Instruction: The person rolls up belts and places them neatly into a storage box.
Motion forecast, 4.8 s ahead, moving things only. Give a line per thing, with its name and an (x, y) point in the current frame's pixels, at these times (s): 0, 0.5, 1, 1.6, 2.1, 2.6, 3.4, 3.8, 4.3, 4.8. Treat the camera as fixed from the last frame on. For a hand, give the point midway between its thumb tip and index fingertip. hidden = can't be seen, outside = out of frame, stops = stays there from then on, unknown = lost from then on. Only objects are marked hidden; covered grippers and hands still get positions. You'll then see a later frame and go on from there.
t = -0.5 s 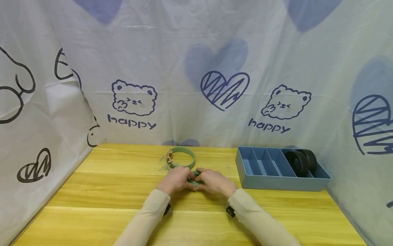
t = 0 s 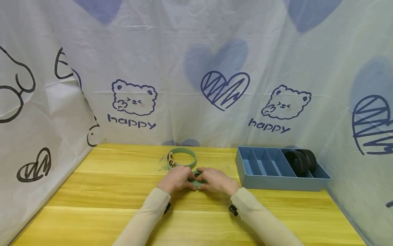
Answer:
green belt with gold buckle: (189, 167) (190, 167) (190, 167) (191, 171) (190, 176) (190, 178) (194, 175) stops
left hand: (195, 182) (194, 180) (195, 181) (190, 168) (186, 165) (194, 158) (195, 182) stops

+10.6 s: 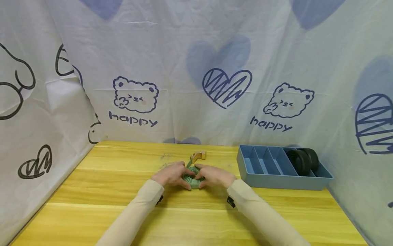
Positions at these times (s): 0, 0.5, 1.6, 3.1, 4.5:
green belt with gold buckle: (194, 176) (193, 175) (194, 176) (210, 167) (270, 144)
left hand: (192, 179) (193, 180) (192, 181) (207, 164) (246, 166)
right hand: (195, 180) (193, 181) (193, 178) (210, 164) (268, 145)

